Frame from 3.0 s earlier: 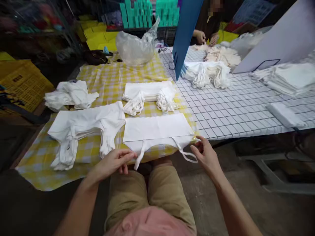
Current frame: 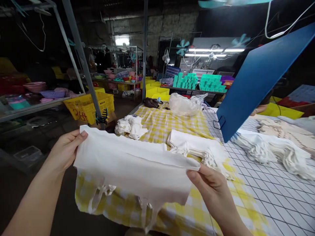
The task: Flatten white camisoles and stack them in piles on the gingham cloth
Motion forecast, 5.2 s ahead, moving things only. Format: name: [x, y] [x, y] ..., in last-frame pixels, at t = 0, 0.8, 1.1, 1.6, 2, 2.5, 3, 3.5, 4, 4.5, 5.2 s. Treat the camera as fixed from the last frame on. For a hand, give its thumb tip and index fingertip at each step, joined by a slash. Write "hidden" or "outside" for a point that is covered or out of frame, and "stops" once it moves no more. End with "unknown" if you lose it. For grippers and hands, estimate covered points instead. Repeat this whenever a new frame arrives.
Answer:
white camisole: [135, 170] [140, 151] stops
white camisole: [197, 144] [197, 144] [197, 144] [197, 144] [197, 144] [197, 144] [192, 143] [195, 143] [236, 138] [212, 196] [212, 198]
left hand: [92, 132]/[94, 131] [120, 135]/[119, 138] [123, 135]/[119, 134] [128, 145]/[129, 140] [132, 153]/[133, 147] [161, 134]/[161, 134] [173, 133]/[172, 135] [177, 129]/[177, 129] [194, 114]/[192, 114] unknown
right hand: [187, 171]/[184, 179] [165, 146]/[165, 150] [165, 148]/[165, 149] [171, 148]/[171, 143] [158, 160]/[156, 153] [222, 149]/[223, 146] [220, 147]/[217, 147] [219, 141]/[219, 144] [293, 129]/[284, 130] [252, 191]/[256, 196] [252, 201]/[252, 197]

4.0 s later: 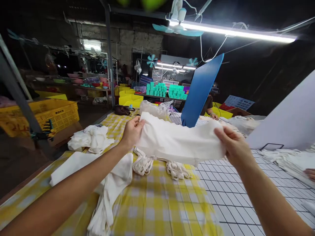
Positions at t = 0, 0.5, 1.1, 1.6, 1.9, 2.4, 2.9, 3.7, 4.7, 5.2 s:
white camisole: [180, 141] [171, 200] [173, 202] [170, 200] [170, 202] [171, 202] [171, 201] [172, 202] [171, 216] [183, 229]
right hand: [213, 129]/[211, 129] [199, 185]/[203, 189] [202, 194]/[203, 189] outside outside outside [198, 189]/[201, 191] [197, 189]/[198, 191] outside/[208, 234] [245, 229]/[236, 223]

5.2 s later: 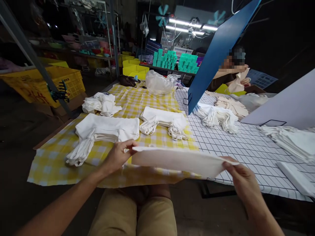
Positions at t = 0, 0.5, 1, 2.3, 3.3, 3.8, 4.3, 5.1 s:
white camisole: [177, 161] [168, 157] [167, 152] stops
left hand: [136, 150]/[138, 152] [143, 138]/[143, 139] [146, 169]/[149, 167] [151, 189]/[150, 195] [155, 157]/[154, 160] [152, 138]/[153, 140] [150, 140]/[152, 140] [148, 166]/[148, 169]

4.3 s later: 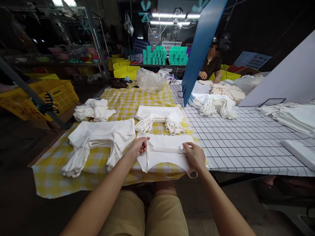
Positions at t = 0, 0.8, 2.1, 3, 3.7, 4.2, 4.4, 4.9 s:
white camisole: [166, 151] [165, 152] [166, 150] [115, 131] [105, 130] [103, 128] stops
left hand: [147, 139]/[150, 139] [146, 167]/[147, 169] [143, 138]/[141, 138] [78, 127]/[84, 129] [83, 126]/[85, 129] [83, 124]/[82, 125] [90, 125]/[88, 120] [98, 131]/[99, 127]
right hand: [184, 143]/[184, 145] [198, 162]/[197, 161] [190, 140]/[192, 142] [175, 118]/[174, 120] [134, 121]/[135, 125] [133, 121]/[136, 121] [129, 122]/[128, 117] [126, 129]/[126, 124]

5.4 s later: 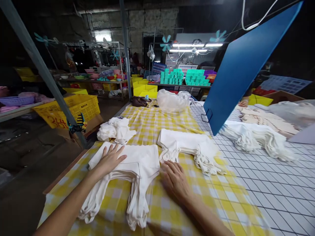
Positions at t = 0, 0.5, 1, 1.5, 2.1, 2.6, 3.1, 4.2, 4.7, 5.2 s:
white camisole: [186, 141] [186, 141] [184, 141] [184, 140] [184, 140] [207, 135] [245, 215] [203, 198] [209, 207] [203, 197]
left hand: [125, 155]/[123, 147] [162, 140]/[161, 139] [163, 133]/[162, 132] [163, 132]/[162, 133] [165, 130]/[164, 131] [174, 119]/[172, 119] [173, 159]/[167, 156] outside [182, 191]/[178, 201] [176, 170]/[175, 172]
right hand: [166, 171]/[161, 164] [214, 157]/[210, 151] [208, 139]/[208, 140] [211, 139]/[207, 138] [207, 139]/[206, 141] [250, 128]/[242, 130] outside/[310, 188] outside [243, 226]/[240, 222] [226, 192]/[224, 192]

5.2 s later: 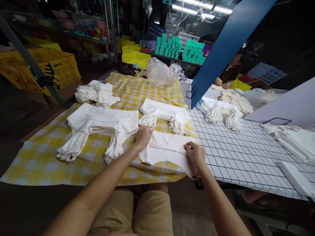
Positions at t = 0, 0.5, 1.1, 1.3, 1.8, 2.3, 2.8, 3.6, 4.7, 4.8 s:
white camisole: [168, 148] [169, 149] [168, 148] [169, 149] [168, 149] [170, 150] [169, 149] [170, 149] [179, 108] [182, 115]
left hand: [152, 130]/[151, 132] [151, 131]/[150, 133] [151, 130]/[150, 134] [152, 131]/[149, 137] [148, 159]/[145, 166] [143, 170]/[143, 174] [150, 181]/[150, 186] [142, 145]/[143, 139] unknown
right hand: [186, 145]/[185, 146] [185, 145]/[185, 147] [187, 144]/[187, 147] [189, 145]/[190, 148] [197, 169]/[196, 165] [203, 188]/[200, 181] [204, 191]/[200, 185] [204, 159]/[202, 156] [234, 115]/[227, 116] [228, 127]/[223, 126]

